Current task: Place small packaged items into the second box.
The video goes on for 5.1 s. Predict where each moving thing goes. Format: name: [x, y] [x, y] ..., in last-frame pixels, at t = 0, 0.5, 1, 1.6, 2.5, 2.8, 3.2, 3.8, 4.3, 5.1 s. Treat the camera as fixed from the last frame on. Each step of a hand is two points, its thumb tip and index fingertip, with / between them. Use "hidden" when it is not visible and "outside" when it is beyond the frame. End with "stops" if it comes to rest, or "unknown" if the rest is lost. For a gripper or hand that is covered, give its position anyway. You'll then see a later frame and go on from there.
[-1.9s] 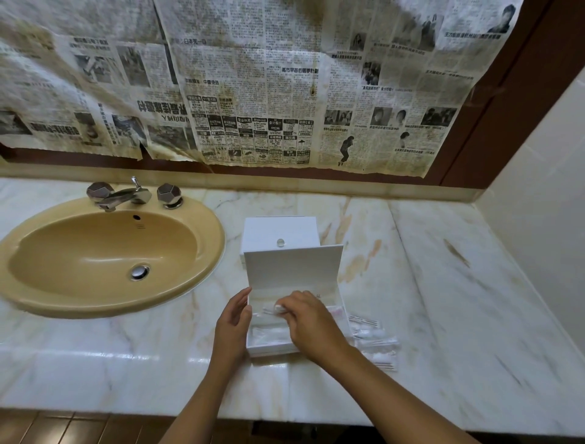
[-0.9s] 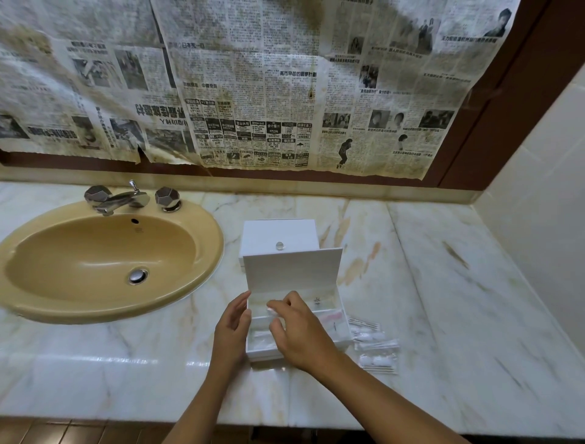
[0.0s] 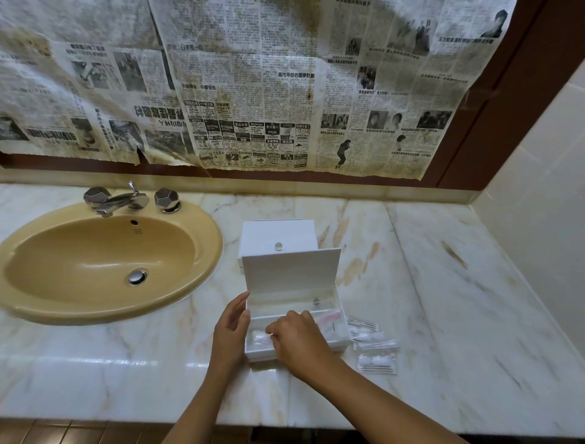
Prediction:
clear packet of cotton swabs: [364, 328] [361, 326] [358, 325] [358, 313] [358, 297] [354, 290] [331, 287] [265, 321] [265, 323] [262, 328]
right hand: [275, 328]/[267, 326] [331, 287]/[320, 286] [367, 341]/[352, 308] [364, 312]/[362, 312] [358, 301]/[355, 292] [354, 292]/[350, 290] [326, 284]/[329, 293] [275, 317]/[267, 313] [273, 321]/[263, 310] [267, 314]/[263, 314]

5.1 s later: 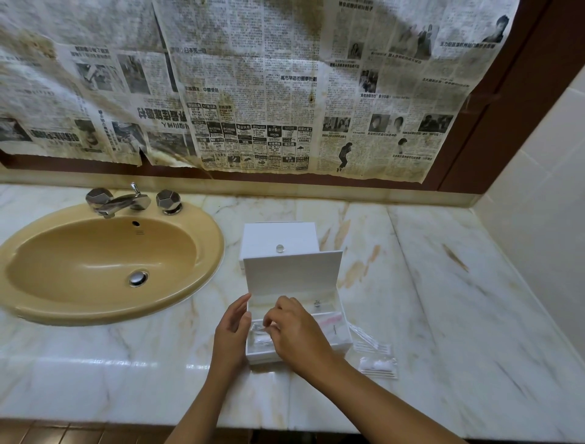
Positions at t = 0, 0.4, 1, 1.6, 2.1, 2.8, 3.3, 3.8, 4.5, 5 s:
clear packet of cotton swabs: [370, 341] [370, 341] [370, 341] [370, 341] [359, 332] [356, 322] [351, 278] [261, 320] [267, 312] [262, 322]
right hand: [268, 316]/[264, 316] [272, 329]/[268, 332] [270, 319]/[268, 317] [366, 304]/[363, 293] [370, 334]/[366, 327] [367, 325]/[363, 325] [351, 279]/[349, 279] [266, 320]/[264, 315] [268, 316]/[268, 309] [272, 320]/[266, 312]

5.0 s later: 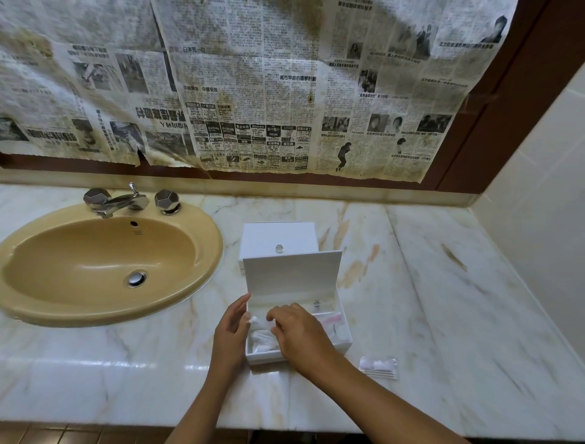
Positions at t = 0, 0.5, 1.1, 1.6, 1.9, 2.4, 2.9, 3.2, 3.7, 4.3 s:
clear packet of cotton swabs: [262, 322] [266, 339] [273, 339] [273, 339] [273, 339] [273, 339] [273, 339] [273, 339] hidden hidden
clear packet of cotton swabs: [379, 368] [379, 368] [379, 368] [379, 368] [380, 371] [360, 352] [352, 284] [287, 309] [262, 335] [274, 334]
right hand: [272, 320]/[265, 312] [286, 341]/[275, 337] [290, 309]/[283, 308] [362, 321]/[356, 312] [365, 367]/[360, 335] [362, 348]/[363, 338] [347, 279]/[353, 284] [282, 302]/[282, 300] [270, 338]/[265, 333] [288, 268]/[274, 255]

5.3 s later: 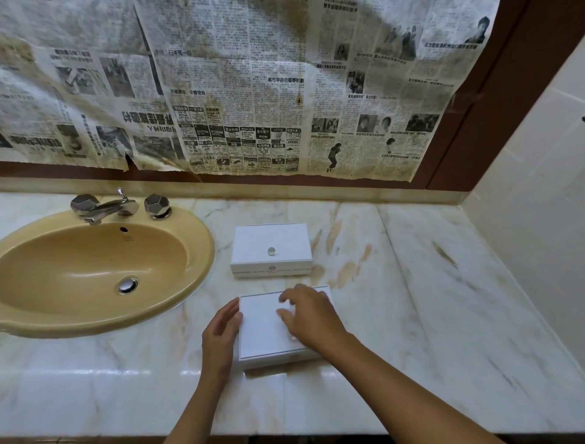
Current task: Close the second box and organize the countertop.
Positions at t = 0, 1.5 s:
white box with hinged lid: [287, 328] [361, 256]
left hand: [239, 315]/[239, 300] [332, 241]/[328, 230]
right hand: [277, 306]/[279, 295] [382, 239]/[397, 229]

